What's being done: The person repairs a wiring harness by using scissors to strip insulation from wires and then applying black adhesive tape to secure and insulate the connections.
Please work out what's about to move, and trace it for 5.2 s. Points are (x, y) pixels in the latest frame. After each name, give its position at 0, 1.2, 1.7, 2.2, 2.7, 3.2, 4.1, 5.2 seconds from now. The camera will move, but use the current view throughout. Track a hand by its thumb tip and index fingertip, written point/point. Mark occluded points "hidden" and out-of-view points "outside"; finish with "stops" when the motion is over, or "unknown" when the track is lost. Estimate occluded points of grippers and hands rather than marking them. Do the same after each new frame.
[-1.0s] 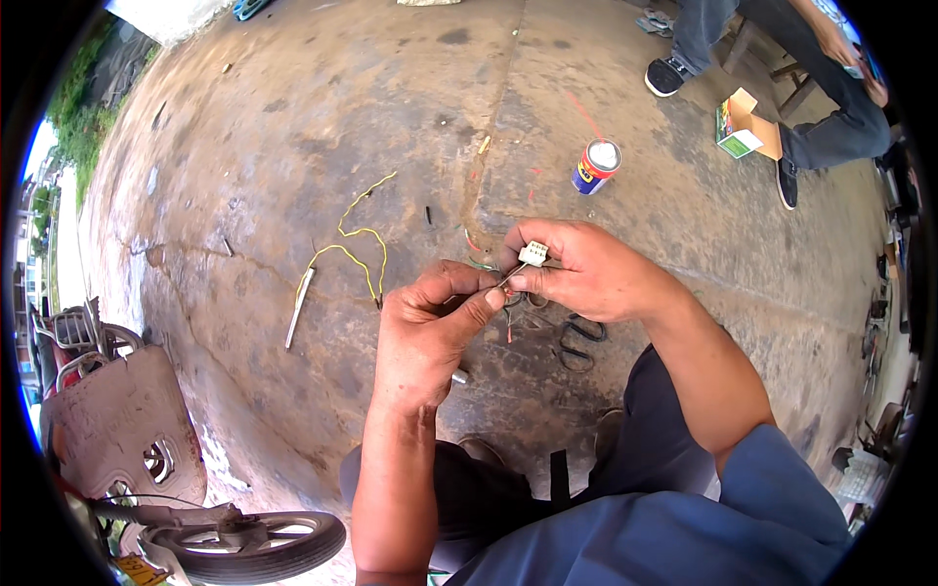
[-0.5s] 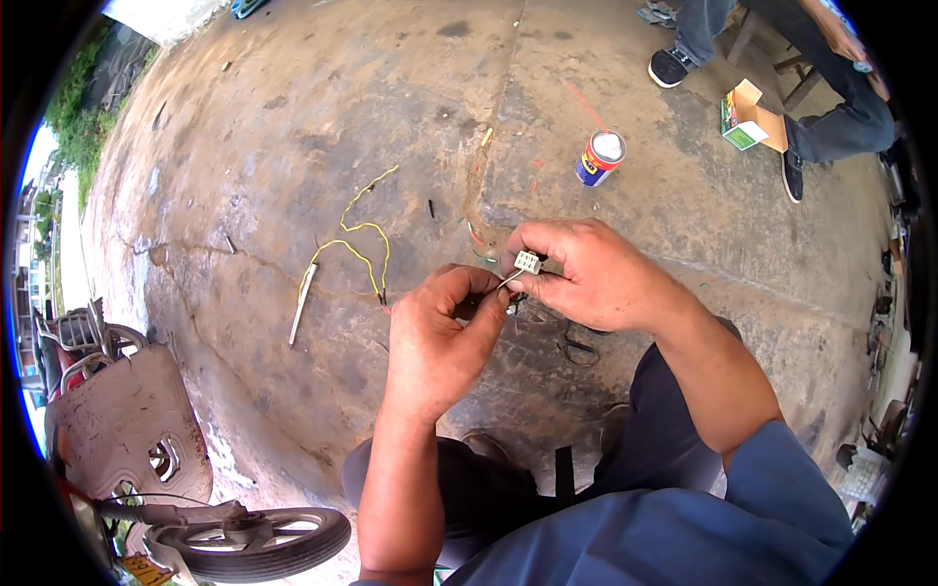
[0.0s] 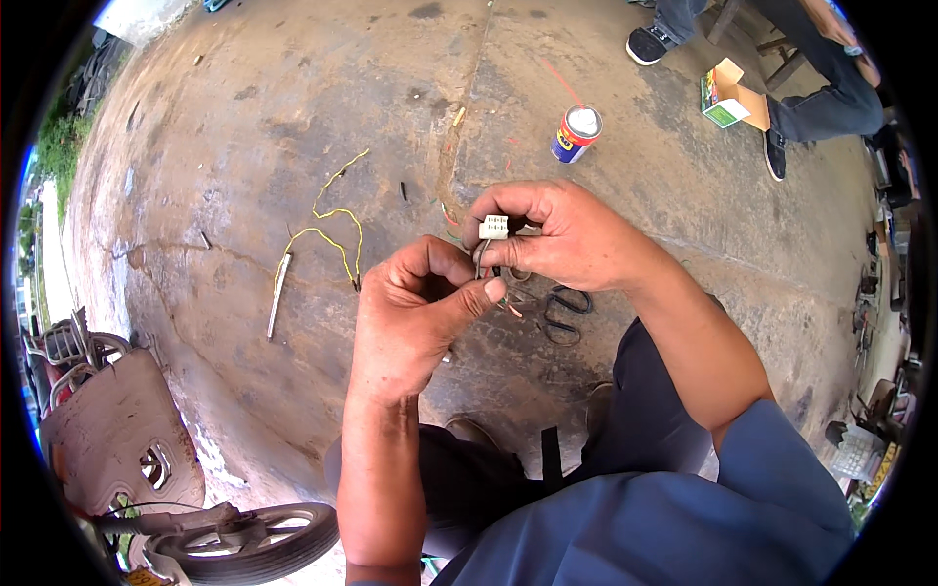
wiring harness with white connector: (488, 249) (408, 184) (412, 175) (422, 170) (430, 175) (432, 186) (446, 202) (432, 228)
roll of black adhesive tape: (517, 272) hidden (403, 266) (454, 219) (461, 209) (451, 219) (477, 243) (483, 249)
left hand: (502, 284)/(471, 287) (388, 220)/(383, 218) (400, 226)/(387, 221) (421, 227)/(416, 216) (441, 231)/(433, 222) (430, 236)/(414, 213) (424, 246)/(428, 225) (451, 250)/(445, 250)
right hand: (486, 259)/(475, 226) (518, 275)/(523, 247) (438, 310)/(394, 228) (473, 230)/(442, 181) (472, 223)/(455, 195) (472, 225)/(446, 193) (472, 266)/(447, 240) (476, 276)/(465, 226)

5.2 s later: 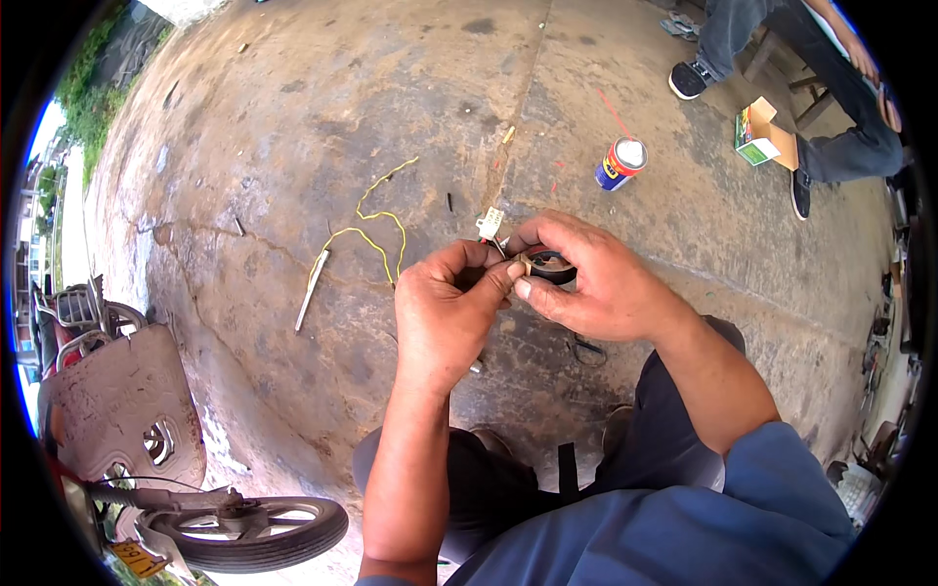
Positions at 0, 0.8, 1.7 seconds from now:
wiring harness with white connector: (494, 243) (493, 244) (438, 214)
left hand: (508, 266)/(502, 266) (502, 260)/(513, 260) (460, 225)/(461, 230)
right hand: (533, 292)/(526, 245) (535, 277)/(538, 263) (534, 220)/(542, 194)

